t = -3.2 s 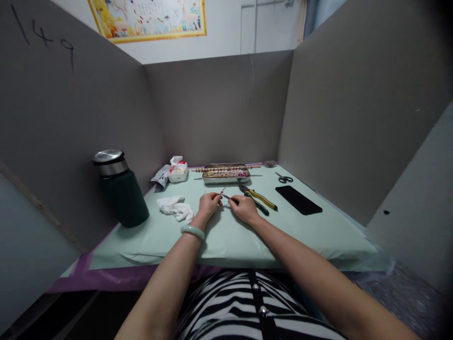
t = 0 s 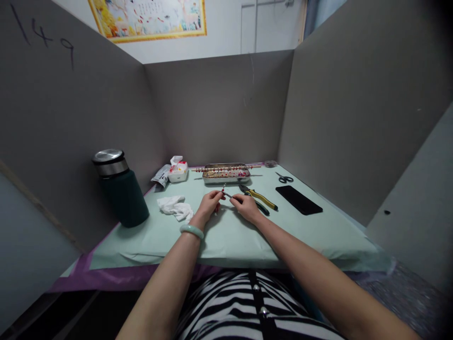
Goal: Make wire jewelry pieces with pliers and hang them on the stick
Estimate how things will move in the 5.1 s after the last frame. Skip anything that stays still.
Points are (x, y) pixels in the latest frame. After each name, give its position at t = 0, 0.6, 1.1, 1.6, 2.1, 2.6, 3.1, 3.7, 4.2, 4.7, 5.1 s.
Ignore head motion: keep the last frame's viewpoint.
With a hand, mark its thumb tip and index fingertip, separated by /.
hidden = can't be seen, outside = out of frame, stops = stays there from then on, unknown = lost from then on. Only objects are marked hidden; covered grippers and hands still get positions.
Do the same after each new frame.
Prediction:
crumpled white tissue: (176, 207) (176, 207) (176, 207) (181, 210) (206, 214) (226, 215) (189, 214) (196, 218) stops
steel and black thermos lid: (108, 155) (108, 155) (108, 155) (108, 155) (108, 155) (108, 155) (108, 155) (110, 156) (128, 158) (175, 216) (175, 216)
left hand: (223, 194)/(225, 196) (222, 194)/(225, 196) (221, 195)/(221, 194) (193, 210)/(189, 207) (207, 198)/(205, 201) (228, 220)/(229, 209) (190, 221)/(187, 213) (124, 160)/(100, 148) (140, 160)/(132, 152) (165, 201)/(160, 213) (139, 194)/(99, 190)

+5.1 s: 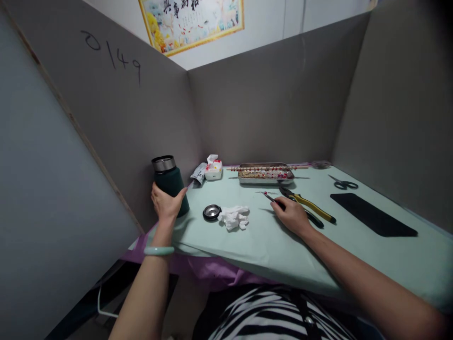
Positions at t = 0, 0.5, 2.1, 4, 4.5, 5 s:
dark green thermos bottle: (170, 186) (167, 197) hidden (177, 232) (170, 190) (168, 191)
left hand: (184, 189)/(154, 183) (175, 198)/(159, 183) unknown

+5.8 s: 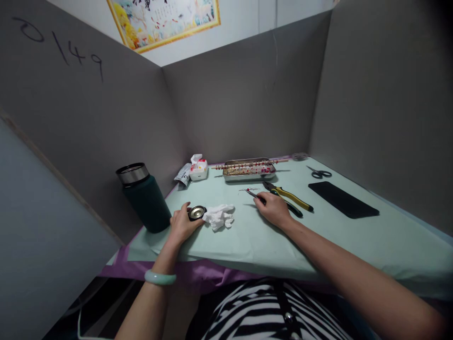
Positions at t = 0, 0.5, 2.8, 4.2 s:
steel and black thermos lid: (197, 213) (202, 213) (258, 284) (193, 217)
left hand: (203, 219)/(191, 203) (206, 222)/(195, 195) (204, 306)/(202, 249) (191, 223)/(195, 206)

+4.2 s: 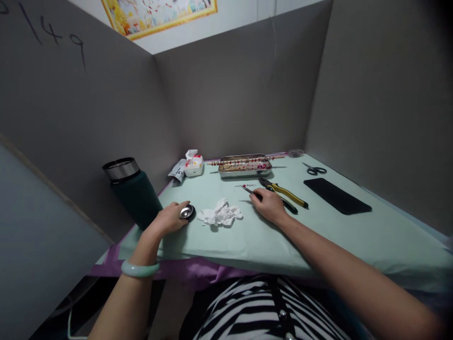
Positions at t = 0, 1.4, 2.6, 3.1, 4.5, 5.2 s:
small black-handled pliers: (253, 194) (251, 193) (253, 194) (257, 200) (269, 199) (269, 199)
wire pin with red bead: (243, 186) (244, 186) (234, 183) (233, 197) (234, 202) (229, 194)
steel and black thermos lid: (187, 213) (119, 161) stops
left hand: (186, 220)/(190, 203) (128, 164)/(106, 156) (233, 191)/(234, 189) (229, 200)/(229, 202) (229, 204)/(231, 206) (226, 199)/(226, 200)
right hand: (252, 195)/(252, 196) (252, 196)/(251, 196) (249, 197)/(250, 197) (251, 196)/(251, 192) (322, 202)/(337, 189) (230, 213)/(236, 206)

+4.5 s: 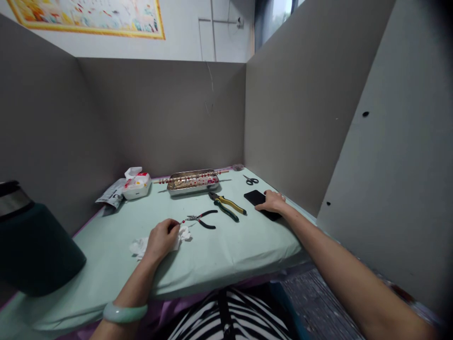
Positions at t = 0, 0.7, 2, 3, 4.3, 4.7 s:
small black-handled pliers: (202, 219) (202, 219) (192, 216) (190, 217) (190, 217) hidden
wire pin with red bead: (183, 222) (176, 215) (175, 202) (181, 208) (186, 211) (187, 209)
crumpled white tissue: (159, 242) (168, 243) (104, 269) stops
left hand: (177, 226)/(180, 227) (172, 221)/(174, 222) (179, 204)/(176, 205) (178, 205)/(179, 205) (184, 208)/(186, 212) (189, 212)/(189, 218)
right hand: (256, 207)/(265, 195) (176, 237)/(184, 227) (196, 218)/(199, 215) (188, 210)/(188, 215) (190, 208)/(188, 210) (188, 208)/(188, 210)

